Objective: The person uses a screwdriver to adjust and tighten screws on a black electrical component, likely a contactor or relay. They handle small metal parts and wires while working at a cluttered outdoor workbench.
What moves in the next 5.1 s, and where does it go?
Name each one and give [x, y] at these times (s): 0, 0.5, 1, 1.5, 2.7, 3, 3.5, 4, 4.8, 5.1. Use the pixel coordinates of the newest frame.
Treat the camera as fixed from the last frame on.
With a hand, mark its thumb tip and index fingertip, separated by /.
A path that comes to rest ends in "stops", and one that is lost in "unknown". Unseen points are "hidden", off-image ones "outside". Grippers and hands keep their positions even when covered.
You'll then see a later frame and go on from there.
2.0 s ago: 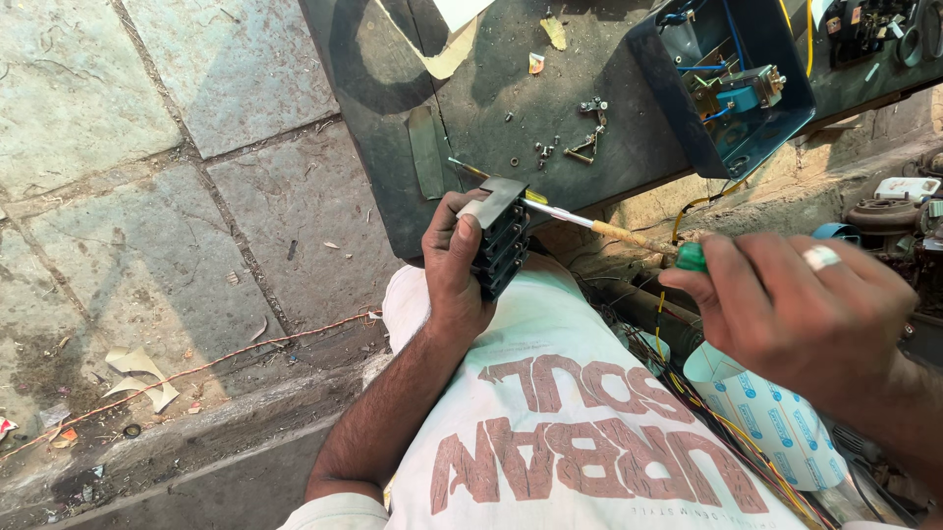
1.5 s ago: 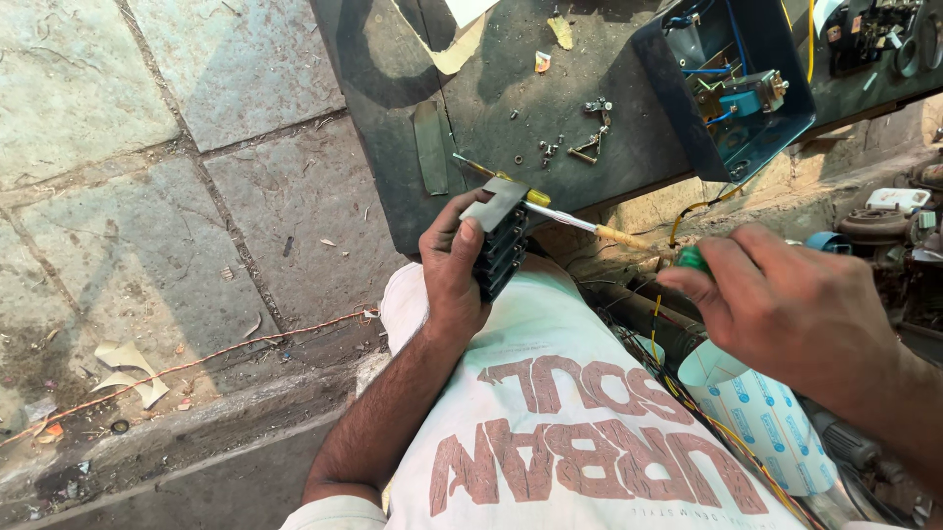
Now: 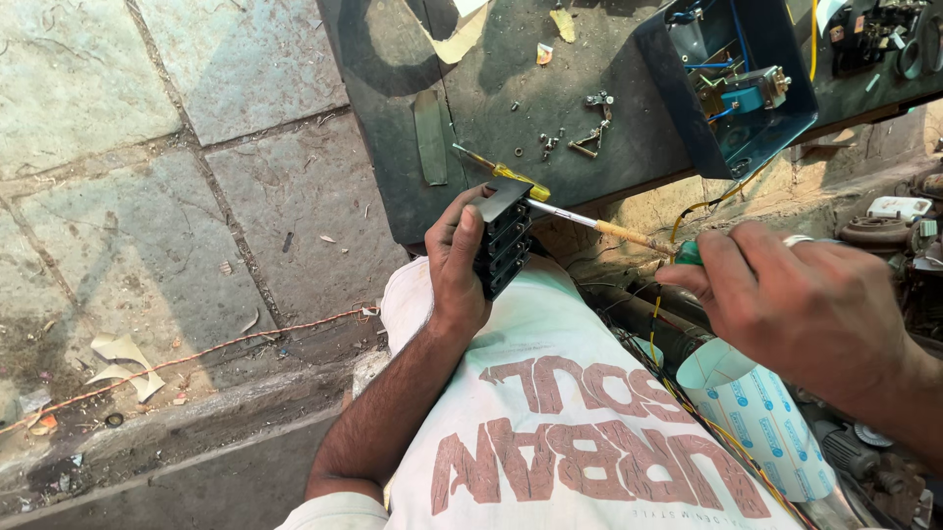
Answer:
black plastic contactor block: [502, 236] [509, 235] [514, 238] [511, 236] [508, 231] [509, 230] [513, 236] [514, 243] [558, 239] [572, 257]
long green-handled screwdriver: [659, 246] [670, 240] [677, 248] [672, 236] [662, 236] [668, 234] [680, 234] [743, 244] [694, 149] [589, 92]
left hand: [471, 212]/[502, 191] [475, 212]/[506, 188] [502, 229]/[514, 193] [504, 231]/[510, 192] [502, 230]/[500, 186] [499, 232]/[500, 188] [488, 232]/[508, 191] [455, 232]/[517, 191] [531, 239]/[525, 192] [547, 253]/[536, 209]
right hand: [685, 283]/[733, 252] [708, 277]/[731, 237] [713, 282]/[735, 241] [702, 264]/[725, 229] [687, 271]/[720, 226] [686, 269]/[722, 223] [702, 264]/[736, 233] [770, 274]/[800, 235] [709, 195]/[703, 167] [608, 177]/[600, 144]

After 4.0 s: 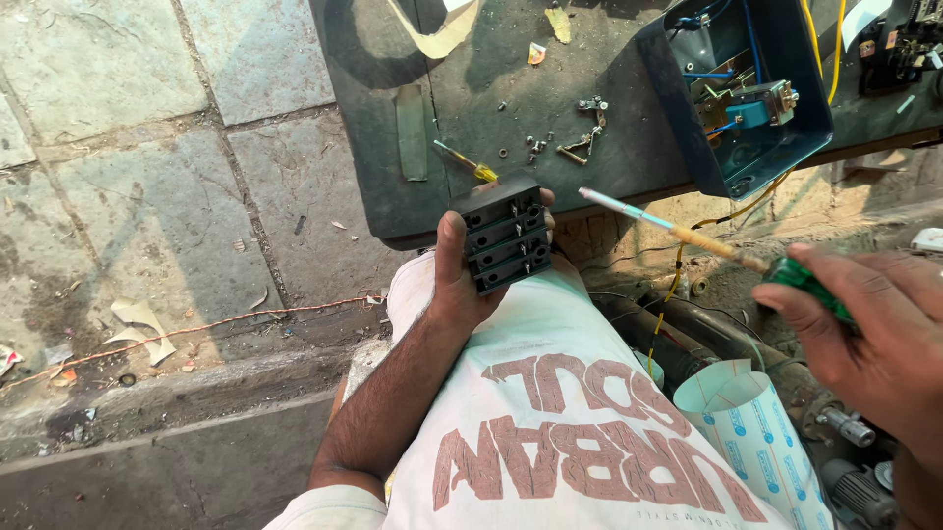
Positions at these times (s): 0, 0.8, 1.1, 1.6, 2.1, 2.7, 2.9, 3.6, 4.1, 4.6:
black plastic contactor block: [504, 237] [552, 238] [564, 257] [562, 264] [527, 266] [483, 262] [484, 261] [488, 265] stops
long green-handled screwdriver: [732, 255] [695, 156] [595, 94] [588, 101] [588, 101] [570, 89] [578, 89] [762, 258] [692, 279] [680, 318]
left hand: [445, 221]/[514, 187] [520, 234]/[525, 189] [535, 250]/[534, 207] [540, 264]/[529, 216] [500, 259]/[509, 222] [411, 245]/[492, 211] [405, 243]/[499, 211] [412, 257]/[497, 207] [427, 263]/[503, 213] [426, 263]/[493, 213]
right hand: [762, 290]/[798, 252] [709, 204]/[704, 175] [611, 181]/[604, 146] [582, 239]/[585, 224] [546, 225]/[553, 219] [586, 154]/[603, 102] [602, 144]/[614, 106] [836, 289]/[858, 256] [743, 344]/[745, 289] [763, 426]/[747, 281]

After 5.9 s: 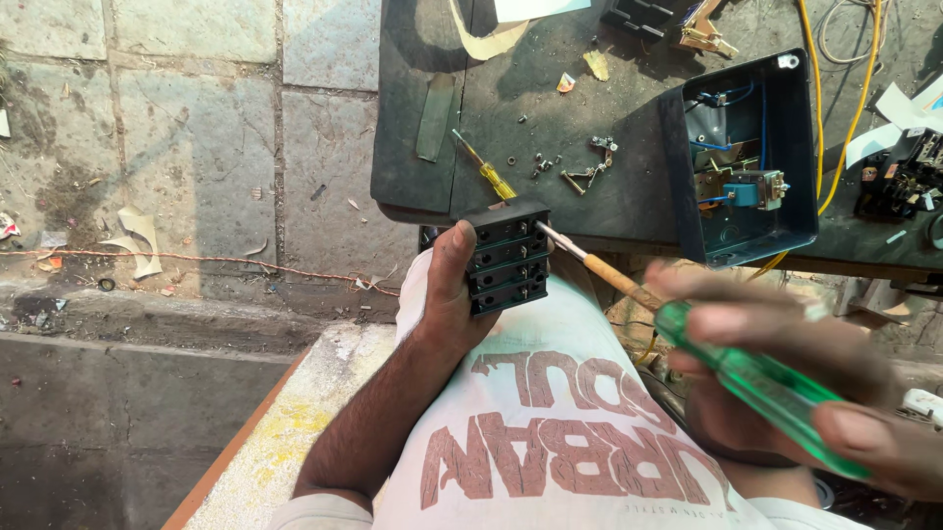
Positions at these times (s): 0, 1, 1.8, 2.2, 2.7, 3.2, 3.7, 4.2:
black plastic contactor block: [505, 261] [501, 260] [491, 237] [502, 240] [518, 232] [517, 227] [524, 235] [556, 250]
long green-handled screwdriver: [656, 305] [631, 301] [654, 261] [679, 267] [701, 261] [702, 249] [703, 260] [767, 294]
left hand: [456, 231]/[521, 219] [465, 235]/[513, 228] [498, 257]/[498, 209] [508, 264]/[510, 217] [519, 256]/[519, 206] [525, 242]/[523, 209] [543, 250]/[536, 217] [564, 246]/[564, 231]
right hand: [795, 374]/[691, 315] [679, 402]/[745, 391] [689, 305]/[680, 260] [727, 291]/[714, 252] [744, 287]/[742, 248] [749, 279]/[744, 240] [737, 310]/[755, 266] [864, 326]/[826, 287]

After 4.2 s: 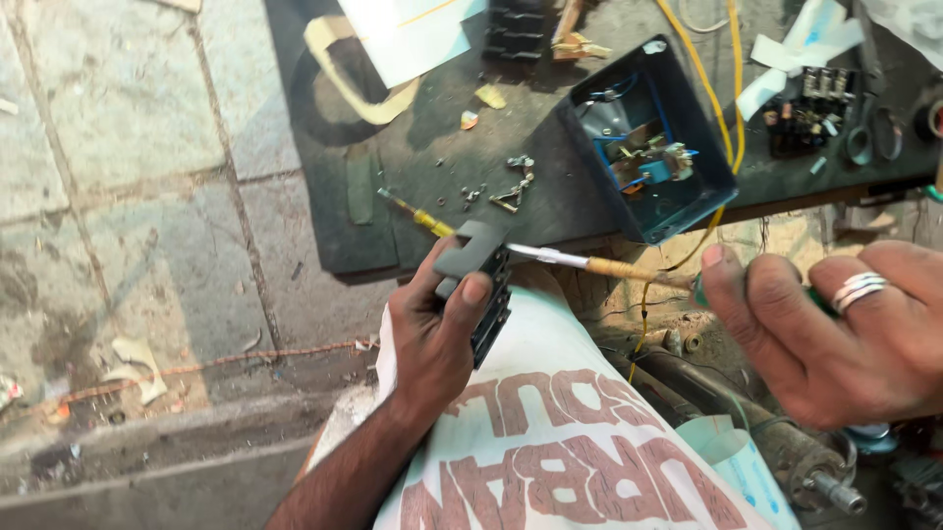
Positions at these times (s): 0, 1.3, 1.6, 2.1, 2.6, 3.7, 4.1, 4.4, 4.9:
black plastic contactor block: [480, 286] [465, 274] [479, 263] [558, 283] [558, 283] [509, 292] [478, 253] [490, 259] [522, 277]
long green-handled screwdriver: [669, 280] [547, 145] [545, 150] [545, 150] [545, 150] [545, 150] [556, 144] [619, 179] [788, 384]
left hand: [478, 283]/[489, 263] [414, 252]/[462, 210] [487, 282]/[461, 210] [570, 324]/[510, 224] [579, 331]/[496, 225] [553, 330]/[492, 225] [504, 272]/[449, 209] [517, 275]/[475, 217] [524, 272]/[506, 232]
right hand: [770, 283]/[721, 258] [559, 225]/[561, 183] [533, 261]/[538, 232] [551, 254]/[551, 234] [558, 259]/[554, 238] [558, 237]/[554, 218] [568, 225]/[588, 179] [673, 207]/[700, 186] outside

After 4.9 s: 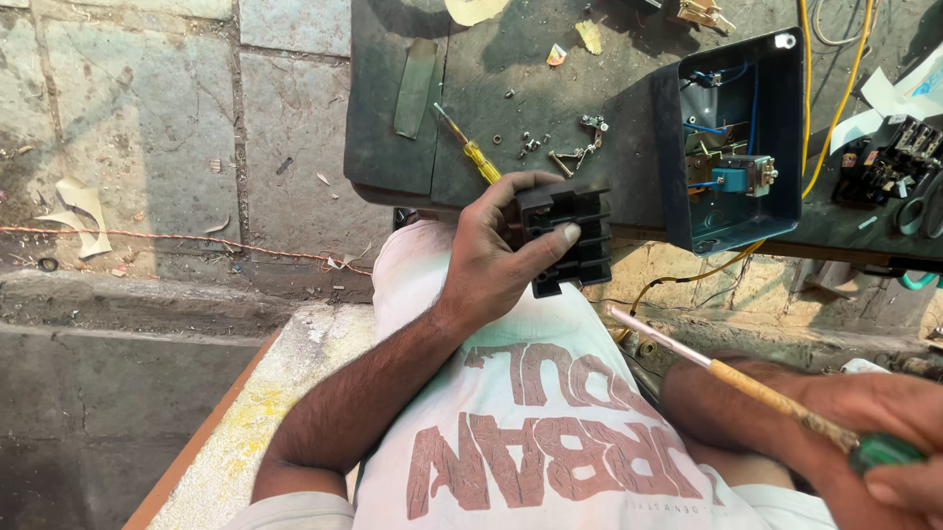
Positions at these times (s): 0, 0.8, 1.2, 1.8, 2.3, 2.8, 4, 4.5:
black plastic contactor block: [566, 238] [573, 273] [571, 268] [463, 179] [469, 139] [487, 116] [473, 116] [476, 114]
long green-handled screwdriver: [803, 415] [774, 393] [705, 333] [761, 325] [747, 318] [722, 240] [491, 46] [497, 51]
small yellow tester screwdriver: [470, 147] [470, 147] [470, 147] [470, 147] [507, 137] [520, 110] stops
left hand: [572, 234]/[562, 186] [581, 268]/[576, 215] [568, 270]/[563, 215] [451, 168]/[452, 126] [459, 121]/[465, 72] [505, 174]/[460, 67] [497, 148]/[449, 63] [500, 151]/[449, 64]
right hand: outside [910, 461]/[877, 437] [880, 457]/[835, 435] [937, 377]/[893, 341] [896, 363]/[867, 350] outside/[843, 304] [647, 77]/[611, 96] [623, 62]/[607, 85]

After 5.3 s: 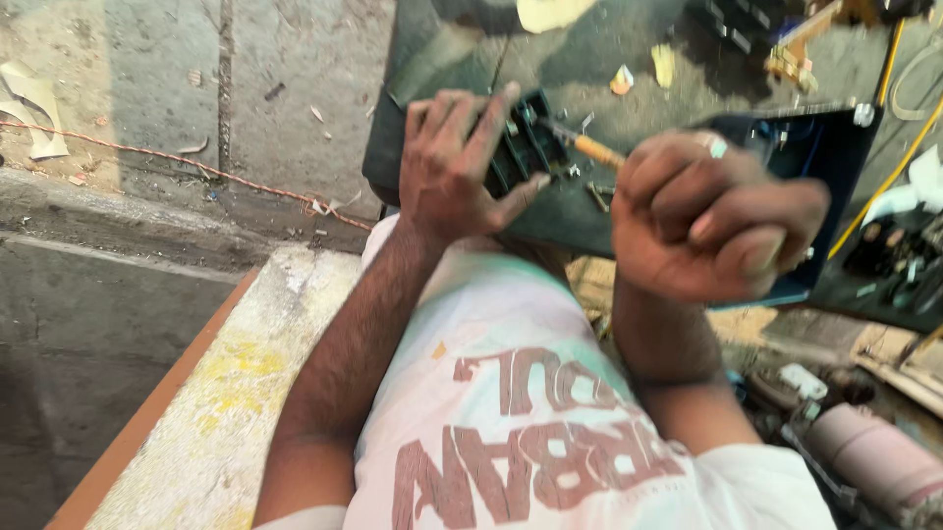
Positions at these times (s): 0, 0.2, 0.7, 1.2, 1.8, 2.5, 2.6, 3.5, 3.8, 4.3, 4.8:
black plastic contactor block: [525, 141] [526, 140] [523, 148] [529, 153] [527, 144] [517, 137] [520, 133] [521, 140] [514, 137] [528, 232] [535, 251]
long green-handled screwdriver: [622, 162] [670, 198] [626, 183] [685, 180] [752, 280] [630, 194] [589, 171] [632, 193] [793, 241] [766, 292] [697, 329]
left hand: [538, 183]/[508, 87] [539, 182]/[509, 87] [538, 181]/[508, 90] [540, 189]/[512, 96] [545, 185]/[511, 96] [551, 178]/[499, 84] [551, 180]/[499, 85] [548, 182]/[497, 90] [540, 185]/[507, 76] [441, 218]/[564, 123] [492, 248]/[571, 149]
right hand: [784, 249]/[731, 228] [840, 320]/[749, 276] [666, 217]/[737, 208] [726, 259]/[752, 244] [849, 425]/[924, 382] [884, 386]/[724, 300] [827, 290]/[695, 251] [835, 314]/[725, 257] outside [760, 349]/[809, 317] [701, 361]/[711, 343]

